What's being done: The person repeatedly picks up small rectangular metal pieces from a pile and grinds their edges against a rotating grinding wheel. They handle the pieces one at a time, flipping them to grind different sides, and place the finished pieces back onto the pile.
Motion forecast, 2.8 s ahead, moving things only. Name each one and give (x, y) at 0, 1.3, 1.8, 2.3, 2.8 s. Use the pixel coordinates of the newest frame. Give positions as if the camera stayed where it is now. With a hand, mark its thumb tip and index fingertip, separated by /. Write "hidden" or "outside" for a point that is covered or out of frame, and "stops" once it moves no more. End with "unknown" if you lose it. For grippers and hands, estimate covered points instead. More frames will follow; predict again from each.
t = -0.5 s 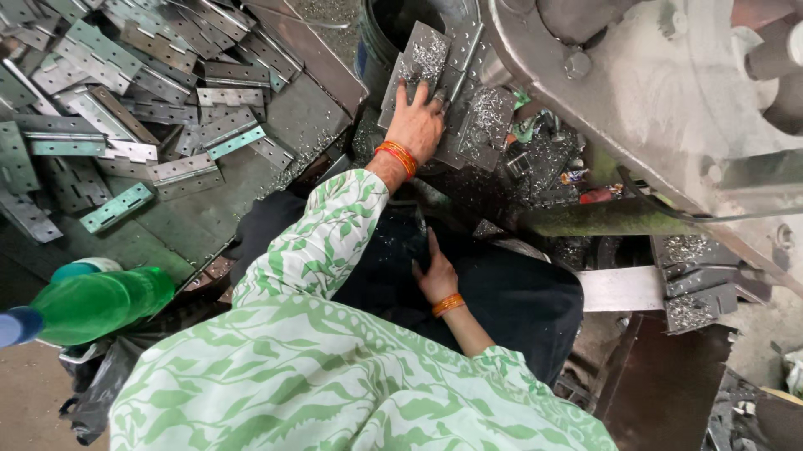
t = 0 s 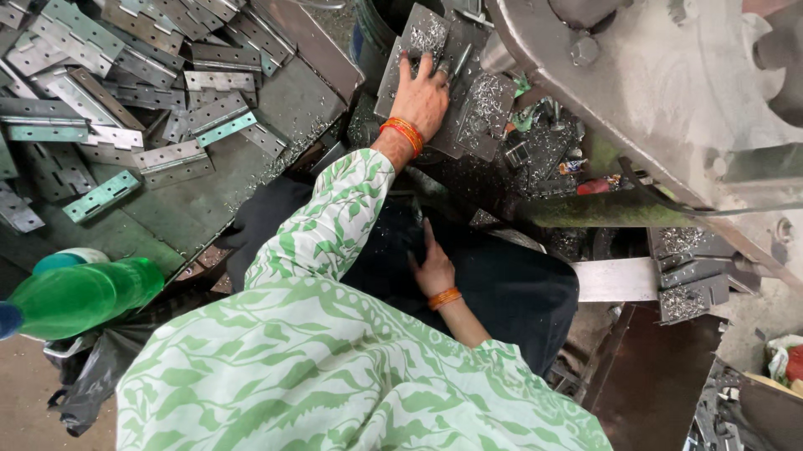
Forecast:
steel hinge with punched holes: (459, 63) (462, 55) (461, 58) (442, 119) (444, 138)
left hand: (437, 100)/(438, 87) (439, 103)/(437, 91) (441, 103)/(439, 90) (421, 162)/(419, 155) (427, 170)/(429, 156)
right hand: (410, 252)/(430, 215) (422, 247)/(439, 208) (415, 254)/(434, 215) (427, 245)/(446, 207) (426, 252)/(444, 215)

